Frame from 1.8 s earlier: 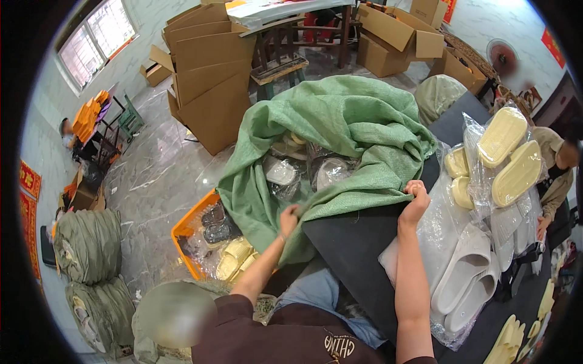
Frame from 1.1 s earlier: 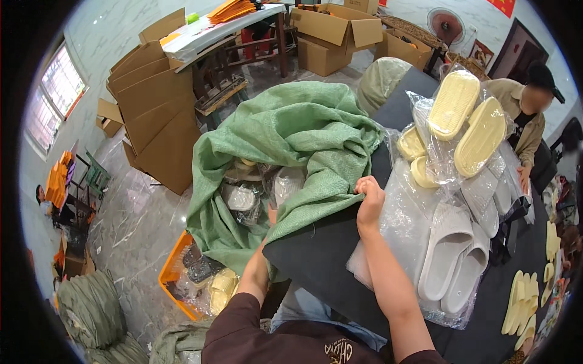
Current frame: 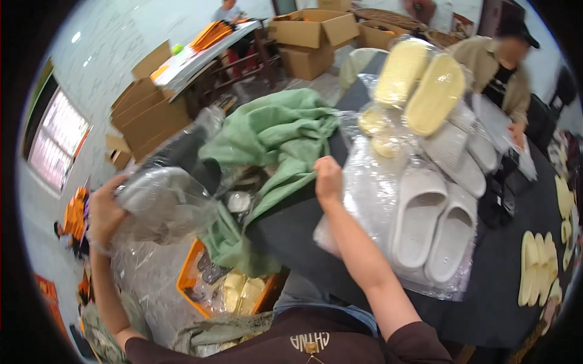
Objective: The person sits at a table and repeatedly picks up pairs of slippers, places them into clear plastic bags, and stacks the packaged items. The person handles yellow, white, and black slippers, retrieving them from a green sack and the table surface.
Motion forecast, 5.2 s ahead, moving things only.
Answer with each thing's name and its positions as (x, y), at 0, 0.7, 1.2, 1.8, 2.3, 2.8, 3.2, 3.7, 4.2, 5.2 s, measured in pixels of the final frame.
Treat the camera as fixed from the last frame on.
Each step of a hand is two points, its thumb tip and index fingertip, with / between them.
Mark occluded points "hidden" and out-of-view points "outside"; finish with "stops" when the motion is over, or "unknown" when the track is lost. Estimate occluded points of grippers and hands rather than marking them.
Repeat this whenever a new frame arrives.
green woven sack: (269, 164) (260, 157) (256, 142) (257, 140) (256, 138) (249, 141) (266, 163) (259, 168) (251, 161) (246, 172)
pair of light grey slippers: (164, 202) (399, 8) (449, 87) (433, 63) (435, 65) (448, 72) (452, 76) stops
pair of black slippers: (187, 150) (406, 120) (475, 123) (470, 98) (470, 98) (477, 109) stops
clear plastic bag: (166, 207) (405, 12) (450, 81) (432, 56) (432, 58) (444, 65) (450, 71) stops
clear plastic bag: (189, 144) hidden hidden (472, 97) (472, 97) (479, 107) stops
bagged pair of light grey slippers: hidden (487, 48) (514, 89) (517, 136) stops
left hand: (130, 199)/(127, 174) outside (424, 70)/(417, 70) (402, 58)/(391, 64) (400, 57)/(387, 64) (416, 57)/(379, 58) (295, 125)/(293, 117) (283, 243)/(281, 236) (243, 230)/(240, 221) (350, 245)/(352, 225)
right hand: (324, 161)/(318, 165) (313, 158)/(309, 163) (317, 156)/(312, 163) (307, 161)/(306, 165) (305, 157)/(310, 156) (315, 158)/(311, 163) (322, 159)/(316, 164) (277, 189)/(277, 185) (396, 265)/(400, 258) (432, 218)/(440, 218)

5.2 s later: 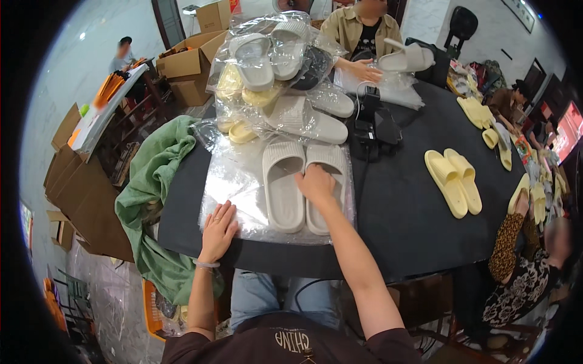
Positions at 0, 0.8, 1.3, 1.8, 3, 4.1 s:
pair of light grey slippers: (304, 185) (306, 183) (309, 184) (298, 193) (415, 211) (442, 198)
left hand: (233, 223)/(229, 207) (221, 184)/(206, 189) (220, 181)/(210, 186) (221, 206)/(210, 195) (240, 214)/(228, 195) (240, 213)/(228, 195)
right hand: (299, 175)/(310, 173) (301, 169)/(317, 170) (303, 170)/(319, 170) (292, 183)/(308, 184) (431, 210)/(429, 203) (366, 133)/(369, 124)

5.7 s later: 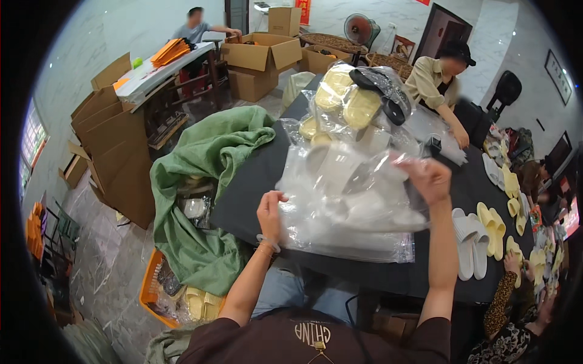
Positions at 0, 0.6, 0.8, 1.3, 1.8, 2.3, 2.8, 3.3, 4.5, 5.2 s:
pair of light grey slippers: (355, 187) (351, 217) (351, 218) (338, 215) (333, 207) (336, 204) (418, 216) (477, 193) (428, 253) (430, 257)
clear plastic bag: (351, 191) (348, 214) (348, 214) (339, 214) (331, 212) (338, 206) (345, 215) (345, 216) (346, 214) (349, 211)
left hand: (274, 195)/(281, 196) (282, 211)/(279, 205) (272, 226)/(272, 206) (288, 235)/(280, 211) (275, 245)/(267, 210) (297, 199)/(294, 180) (299, 208)/(294, 190) (304, 208)/(299, 187) (303, 210)/(300, 191) (289, 203)/(287, 191)
right hand: (425, 178)/(423, 182) (377, 222)/(371, 210) (369, 226)/(366, 214) (360, 217)/(356, 209) (343, 210)/(339, 199) (344, 208)/(342, 199) (418, 218)/(421, 212) (485, 187)/(486, 179) (400, 171)/(397, 166) (437, 269)/(449, 264)

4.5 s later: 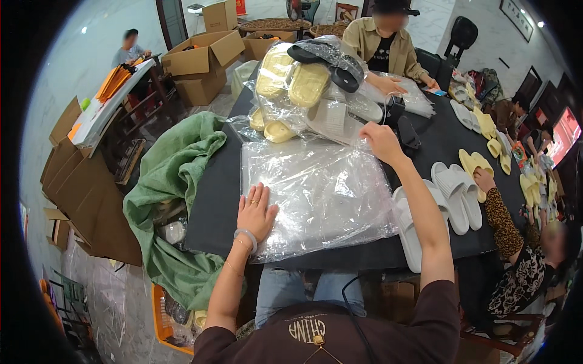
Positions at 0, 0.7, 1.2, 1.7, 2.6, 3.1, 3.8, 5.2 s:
pair of light grey slippers: (417, 218) (420, 221) (444, 211) (238, 211) (360, 199) (380, 191) (443, 200) (445, 204)
clear plastic bag: (331, 58) (331, 58) (331, 58) (331, 58) (331, 58) (331, 58) (331, 58) (342, 44)
left hand: (274, 207)/(265, 188) (257, 204)/(251, 192) (264, 230)/(251, 206) (257, 240)/(254, 227) (263, 226)/(255, 207) (278, 219)/(268, 200) stops
right hand: (366, 140)/(361, 135) (431, 232)/(442, 223) (454, 207)/(456, 199) (249, 208)/(248, 200) (364, 190)/(371, 184) (391, 187)/(394, 178) (449, 194)/(450, 190) (352, 77)/(350, 77)

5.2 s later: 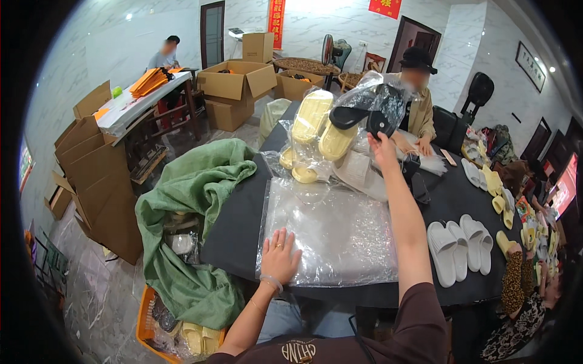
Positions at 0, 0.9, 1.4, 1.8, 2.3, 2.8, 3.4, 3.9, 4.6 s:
pair of black slippers: (369, 114) (345, 215) (354, 224) (342, 230) (330, 233) (317, 235) (317, 236) (367, 235) (353, 231)
clear plastic bag: (373, 102) (316, 205) (331, 220) (327, 233) (326, 236) (317, 235) (320, 237) (335, 238) (327, 236)
left hand: (299, 252)/(291, 234) (228, 236)/(252, 220) (269, 252)/(279, 250) (260, 255)/(253, 250) (266, 263)/(248, 246) (266, 267)/(252, 249) (268, 268)/(253, 248) (270, 261)/(262, 251) (261, 263)/(248, 252)
right hand: (378, 134)/(376, 133) (413, 202)/(406, 208) (422, 200)/(415, 207) (389, 218)/(386, 214) (360, 230)/(359, 218) (335, 226)/(318, 215) (327, 230)/(315, 223) (380, 235)/(371, 227) (367, 231)/(359, 225)

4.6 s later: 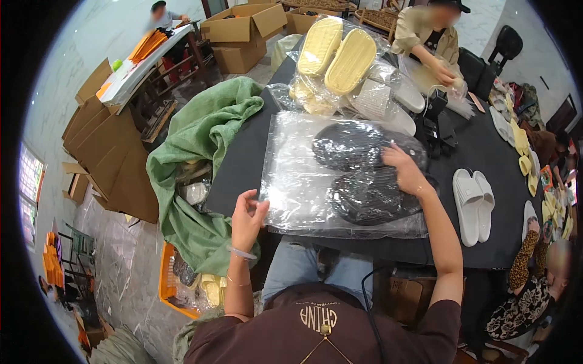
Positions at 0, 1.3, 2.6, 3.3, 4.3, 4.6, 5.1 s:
pair of black slippers: (372, 170) (296, 166) (364, 188) (370, 187) (391, 177) (443, 210) (465, 212)
clear plastic bag: (342, 175) (379, 184) (349, 174) (374, 180) stops
left hand: (269, 208)/(255, 196) (270, 184)/(271, 167) (283, 124)/(279, 127) (308, 145)/(308, 130) stops
right hand: (388, 171)/(379, 164) (327, 163)/(331, 149) (368, 185)/(371, 173) (371, 180)/(374, 171) (411, 177)/(415, 173) (455, 194)/(455, 182) (475, 210)/(478, 204)

